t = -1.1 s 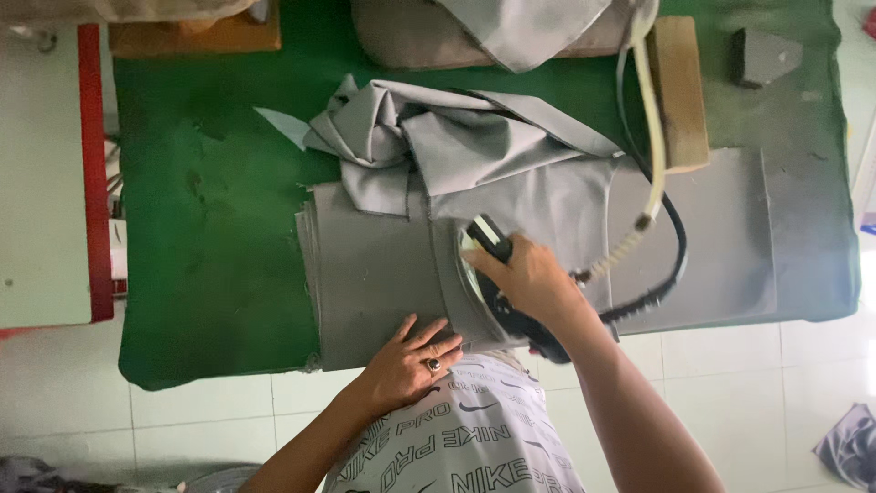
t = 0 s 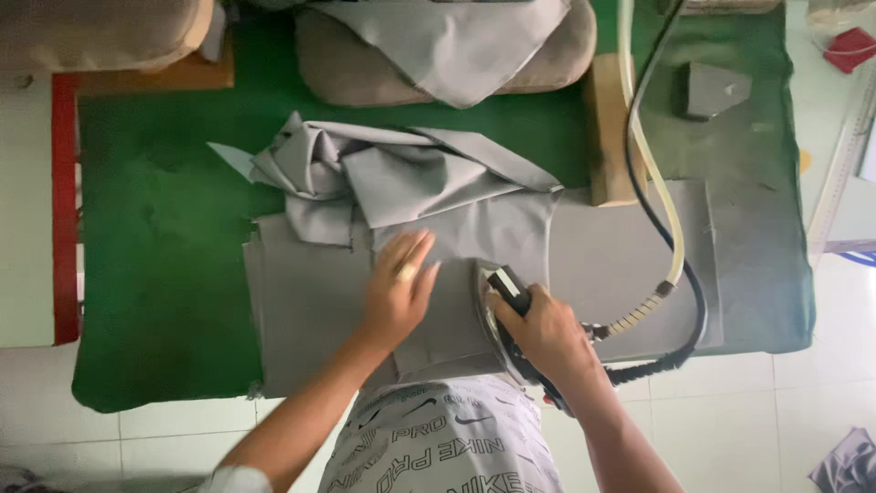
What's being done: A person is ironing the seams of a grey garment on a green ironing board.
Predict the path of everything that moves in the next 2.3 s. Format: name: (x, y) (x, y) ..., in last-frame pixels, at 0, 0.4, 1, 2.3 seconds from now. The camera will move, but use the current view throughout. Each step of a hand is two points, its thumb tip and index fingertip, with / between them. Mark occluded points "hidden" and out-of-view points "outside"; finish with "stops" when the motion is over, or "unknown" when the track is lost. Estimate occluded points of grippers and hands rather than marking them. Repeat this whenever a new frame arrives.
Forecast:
steam iron with black handle: (523, 329) (569, 344) (568, 299) (589, 301)
wooden clapper block: (615, 130) (615, 130) (466, 104) (432, 333)
left hand: (436, 265)/(436, 237) (622, 174)/(655, 165) (524, 155)/(536, 94) (465, 320)/(449, 271)
right hand: (490, 302)/(522, 311) (545, 316)/(575, 338) (536, 272)/(568, 277) (551, 289)/(574, 271)

